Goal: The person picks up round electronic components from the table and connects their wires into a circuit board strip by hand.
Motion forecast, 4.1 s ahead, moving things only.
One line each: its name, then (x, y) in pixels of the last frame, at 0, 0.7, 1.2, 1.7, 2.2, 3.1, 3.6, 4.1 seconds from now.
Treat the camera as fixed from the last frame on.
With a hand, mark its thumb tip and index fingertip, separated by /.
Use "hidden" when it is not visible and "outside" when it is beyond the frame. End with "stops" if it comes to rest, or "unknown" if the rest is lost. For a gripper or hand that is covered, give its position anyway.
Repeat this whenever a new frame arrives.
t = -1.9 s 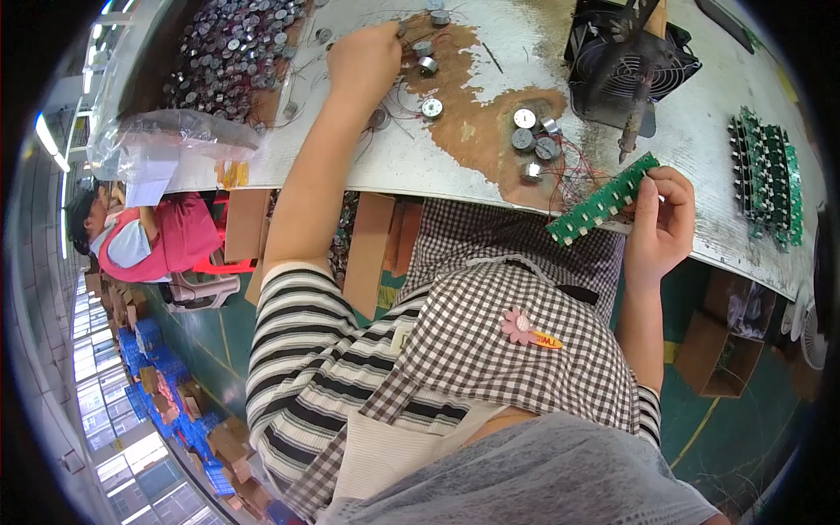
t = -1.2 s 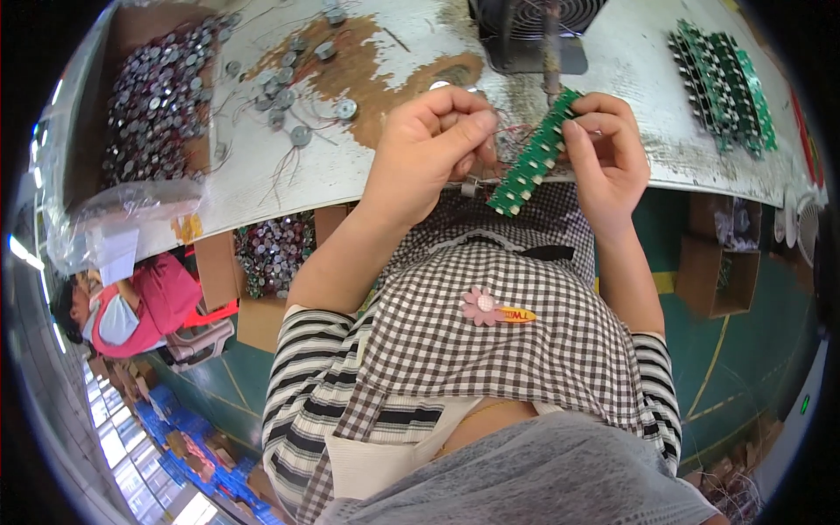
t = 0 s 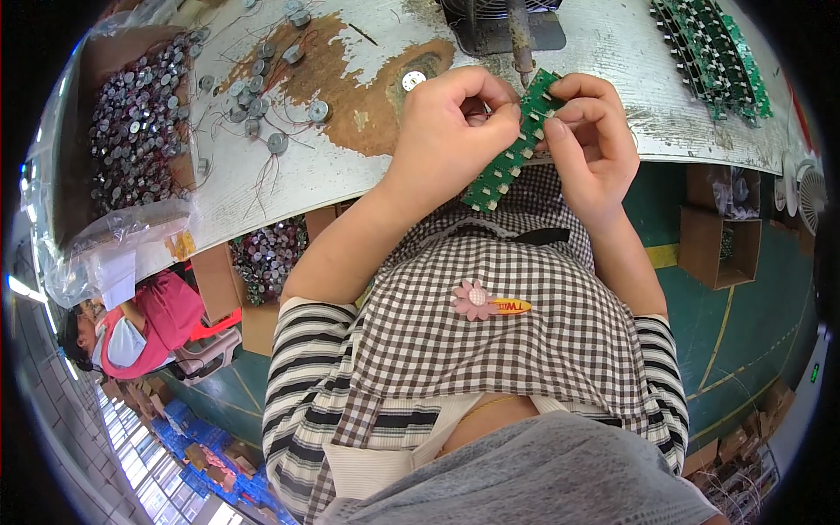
green circuit board strip: (516, 142) (511, 150) (521, 143) (512, 147) (502, 154) stops
round silver wired component: (319, 112) (319, 112) (319, 112) (369, 100) hidden hidden hidden hidden
left hand: (511, 116)/(507, 112) (510, 108)/(502, 106) (276, 103)/(257, 108) (351, 79)/(357, 83) (506, 118)/(495, 116) (516, 113)/(510, 111) (512, 109)/(508, 104) (515, 98)/(510, 95)
right hand: (547, 119)/(554, 115) (540, 115)/(548, 110) (561, 105)/(564, 103) (567, 116)/(570, 114) (535, 127)/(546, 121) (542, 128)/(549, 126) (539, 121)/(547, 116) (539, 110)/(547, 105)

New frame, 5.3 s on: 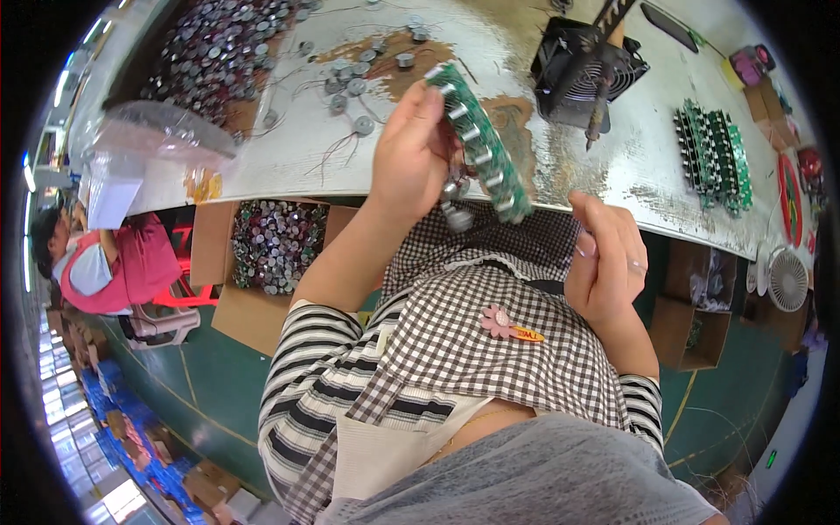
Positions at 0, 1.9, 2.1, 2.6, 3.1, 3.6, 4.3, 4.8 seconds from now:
green circuit board strip: (478, 139) (496, 112) (482, 107) (522, 138) (243, 204) hidden hidden hidden
green circuit board strip: hidden hidden hidden hidden hidden (689, 137) (661, 132) (584, 171)
left hand: (428, 85)/(452, 81) (485, 119)/(501, 127) (474, 113)/(486, 122) (508, 140)/(519, 157) (256, 204)/(261, 197) (212, 189)/(190, 192) (571, 206)/(581, 216) (570, 205)/(561, 216)
right hand: (586, 223)/(587, 200) (512, 126)/(522, 125) (512, 146)/(513, 145) (543, 160)/(541, 156) (539, 173)/(533, 154) (666, 158)/(680, 157) (663, 200)/(667, 199) (582, 214)/(581, 204)

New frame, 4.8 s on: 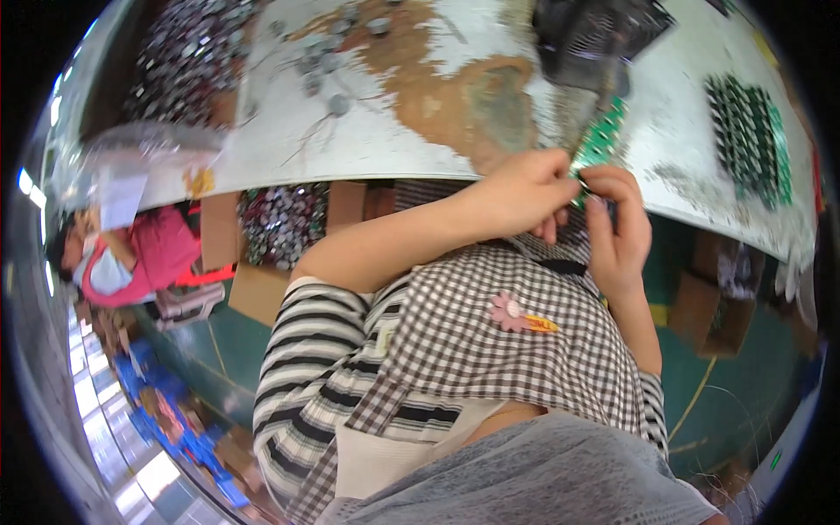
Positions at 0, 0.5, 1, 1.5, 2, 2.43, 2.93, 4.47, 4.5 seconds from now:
green circuit board strip: (597, 147) (573, 144) (617, 126) (618, 127) (629, 105) (638, 107) (647, 96) (637, 103) (635, 105)
round silver wired component: (379, 25) (379, 25) (381, 37) (383, 49) (503, 188) (515, 191) hidden hidden hidden
left hand: (580, 186)/(570, 197) (547, 152)/(537, 141) (392, 14)/(419, 3) (369, 1)/outside (545, 128)/(549, 129) (572, 130)/(565, 135) (581, 121)/(575, 123) (580, 137)/(572, 135) (580, 137)/(570, 137)
right hand: (594, 197)/(592, 186) (591, 182)/(585, 175) (613, 154)/(616, 151) (629, 157)/(627, 156) (593, 158)/(607, 160) (604, 157)/(613, 160) (606, 146)/(620, 148) (598, 152)/(611, 154) (597, 153)/(609, 156)

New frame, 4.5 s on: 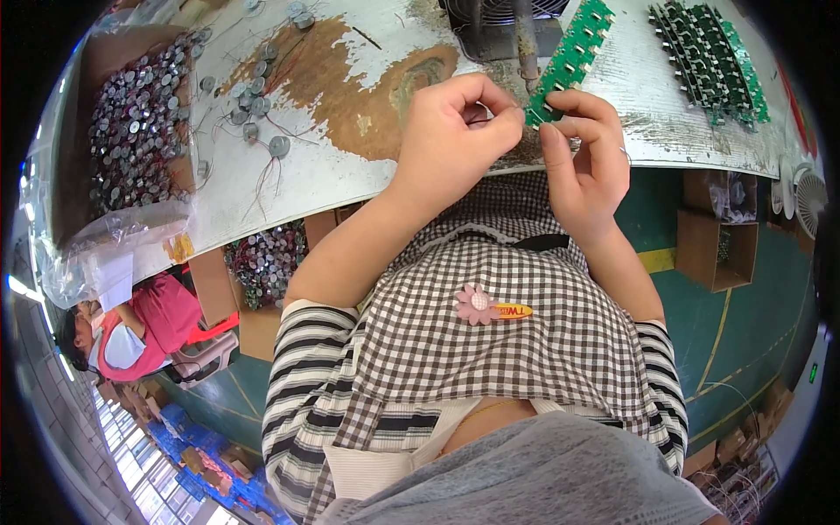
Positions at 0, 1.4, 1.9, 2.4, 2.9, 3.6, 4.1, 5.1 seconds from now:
green circuit board strip: (570, 63) (567, 92) (557, 84) (563, 80) (574, 70) (568, 77) (564, 73) (553, 99)
round silver wired component: hidden (281, 65) (438, 191) hidden hidden hidden hidden (437, 95)
left hand: (519, 114)/(510, 116) (265, 34)/(267, 32) (488, 122)/(487, 124) (506, 109)/(500, 109) (515, 94)/(508, 98) (512, 104)/(505, 108) (515, 101)/(508, 104) outside
right hand: (543, 126)/(556, 125) (568, 116)/(573, 121) (539, 126)/(547, 124) (549, 127)/(558, 126) (550, 118)/(561, 116) (546, 125)/(557, 123) (544, 116)/(554, 114) (573, 108)/(574, 112)

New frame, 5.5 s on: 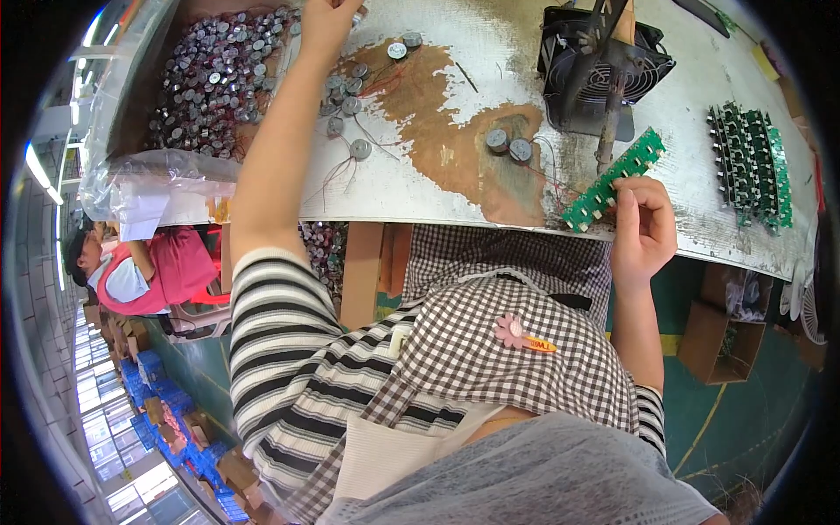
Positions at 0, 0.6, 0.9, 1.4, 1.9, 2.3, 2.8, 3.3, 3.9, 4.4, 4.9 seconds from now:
left hand: (361, 2)/outside (552, 192)/(547, 183) (572, 188)/(568, 183) (577, 179)/(582, 182) (578, 182)/(575, 190) (579, 179)/(579, 180) (576, 183)/(574, 184) (576, 182)/(571, 180) (573, 174)/(570, 164) (582, 174)/(574, 171) (577, 178)/(569, 175)
right hand: (624, 192)/(626, 195) (594, 198)/(602, 197) (600, 201)/(610, 202) (601, 196)/(610, 197) (601, 199)/(610, 200) (602, 192)/(610, 193) (600, 195)/(608, 196) (603, 192)/(611, 193) (604, 188)/(612, 189) (600, 187)/(609, 188) (596, 193)/(604, 194)

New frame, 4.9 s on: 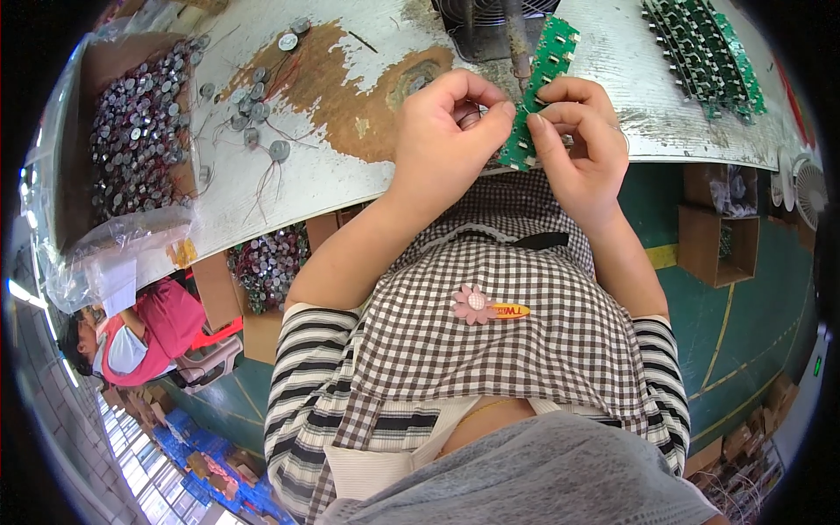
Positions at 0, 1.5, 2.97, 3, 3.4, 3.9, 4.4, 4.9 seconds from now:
green circuit board strip: (538, 93) (531, 111) (535, 103) (535, 103) (531, 106) (533, 103) (529, 114) (530, 111)
round silver wired component: (287, 42) (364, 111) hidden hidden (450, 140) hidden hidden hidden
left hand: (507, 108)/(499, 107) (355, 90)/(364, 88) (501, 106)/(496, 103) (497, 102)/(492, 100) (477, 90)/(476, 86) (509, 109)/(501, 106) (506, 122)/(501, 117) (509, 108)/(500, 108)
right hand: (534, 118)/(543, 117) (560, 105)/(563, 110) (543, 117)/(552, 115) (543, 116)/(553, 115) (540, 118)/(549, 117) (540, 115)/(547, 112) (536, 129)/(549, 126) (535, 114)/(545, 111)

